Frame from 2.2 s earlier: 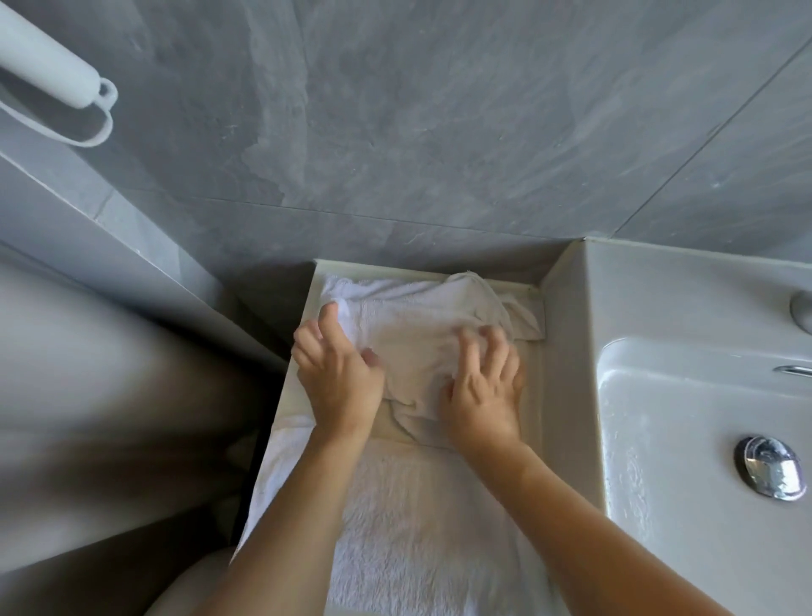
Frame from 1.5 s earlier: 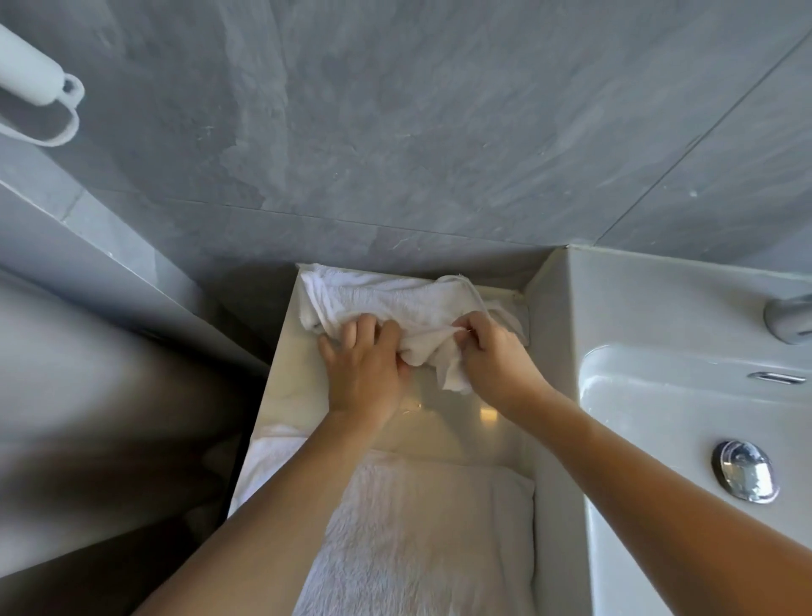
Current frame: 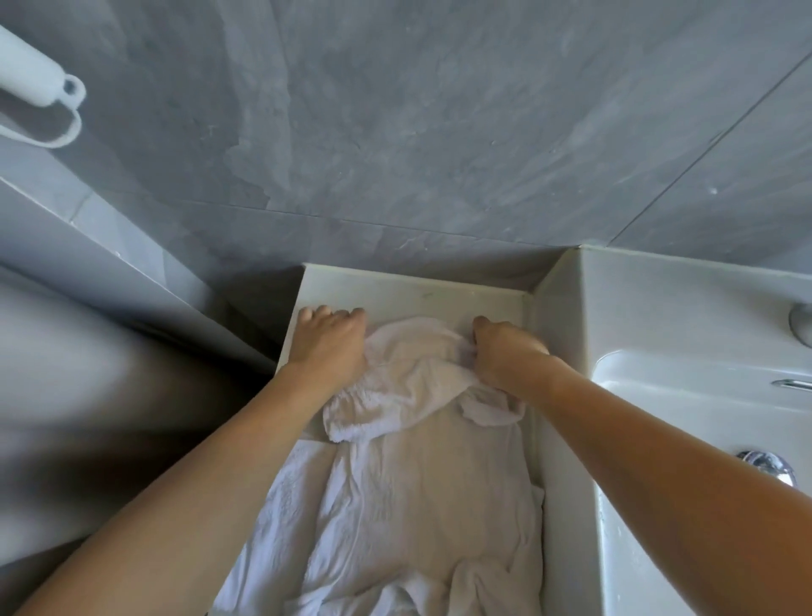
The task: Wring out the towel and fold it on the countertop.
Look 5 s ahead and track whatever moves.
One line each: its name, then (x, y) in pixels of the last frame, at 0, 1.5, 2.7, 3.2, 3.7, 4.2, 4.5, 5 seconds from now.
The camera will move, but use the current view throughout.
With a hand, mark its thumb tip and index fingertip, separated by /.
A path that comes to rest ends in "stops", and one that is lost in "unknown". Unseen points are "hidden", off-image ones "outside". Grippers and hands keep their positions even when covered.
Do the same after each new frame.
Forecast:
white hotel towel with orange logo: (425, 464) (429, 415) (424, 393) (420, 391) (421, 400) (393, 260) (396, 448) (404, 438)
left hand: (354, 336)/(356, 325) (295, 351)/(305, 351) (347, 290)/(345, 282) (356, 287)/(346, 273) (320, 290)/(315, 283) (238, 266)/(241, 249) (304, 507)/(294, 513) (307, 303)/(295, 314)
right hand: (482, 348)/(484, 327) (493, 362)/(484, 362) (512, 302)/(510, 290) (491, 308)/(493, 295) (522, 306)/(532, 301) (563, 257)/(557, 235) (475, 530)/(492, 509) (488, 327)/(497, 313)

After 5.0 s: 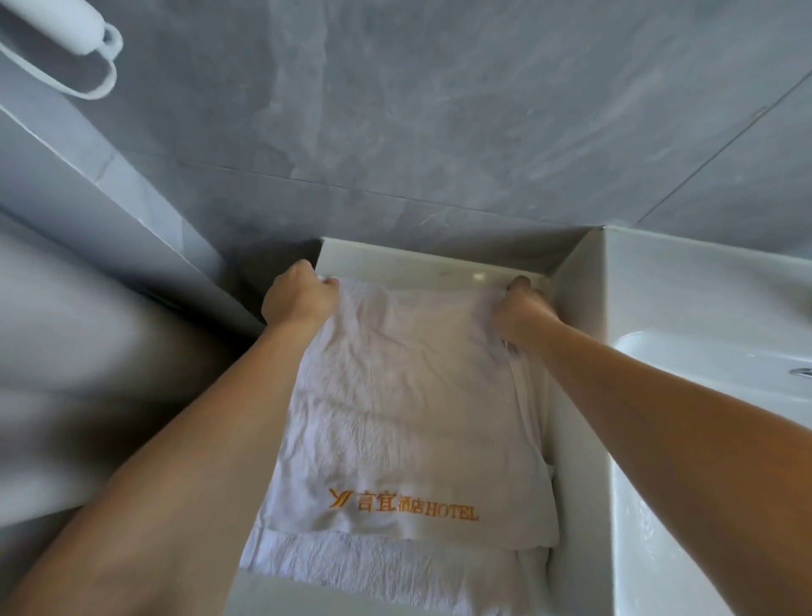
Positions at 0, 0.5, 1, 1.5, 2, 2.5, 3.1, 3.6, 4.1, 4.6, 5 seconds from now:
white hotel towel with orange logo: (416, 413) (413, 403) (406, 403) (412, 396) (411, 390) (408, 379) (413, 374) (419, 376) (426, 349) (421, 338) (427, 338)
left hand: (325, 276)/(312, 287) (327, 259)/(326, 260) (257, 254)/(272, 243) (315, 252)/(307, 260) (329, 326)/(306, 321) (283, 326)/(261, 323) (327, 486)/(342, 457) (296, 434)/(304, 429) (339, 292)/(324, 300) (337, 268)/(314, 270) (340, 272)/(327, 258)
right hand: (505, 308)/(513, 295) (525, 285)/(529, 265) (418, 320)/(426, 279) (485, 316)/(514, 285) (436, 337)/(451, 301) (410, 435)/(434, 414) (485, 471)/(467, 442) (458, 457)/(486, 421) (513, 337)/(509, 310) (516, 307)/(518, 289) (521, 302)/(520, 286)

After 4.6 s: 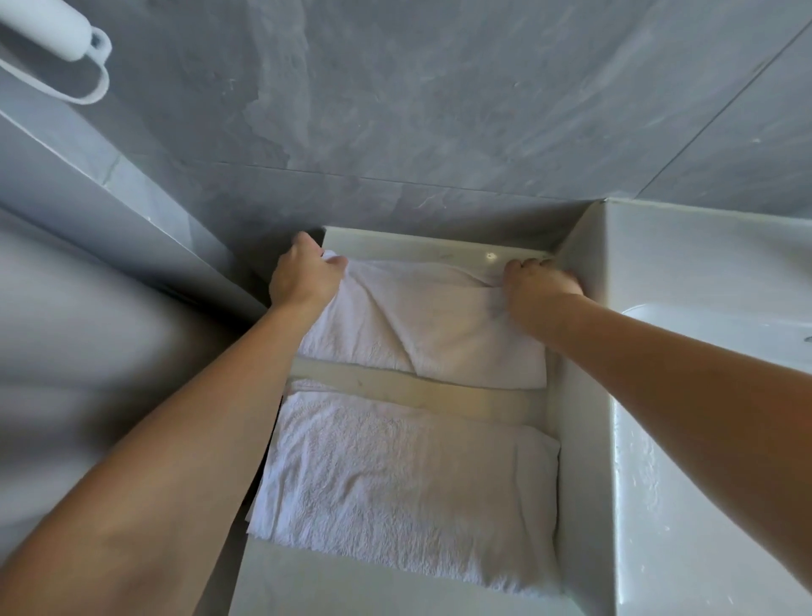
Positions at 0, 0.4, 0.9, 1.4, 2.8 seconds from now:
left hand: (339, 256)/(317, 259) (342, 260)/(328, 247) (338, 270)/(311, 265) (341, 264)/(321, 260) (340, 278)/(319, 263)
right hand: (519, 287)/(521, 268) (524, 280)/(523, 265) (482, 302)/(479, 270) (448, 326)/(484, 279) (474, 312)/(490, 277)

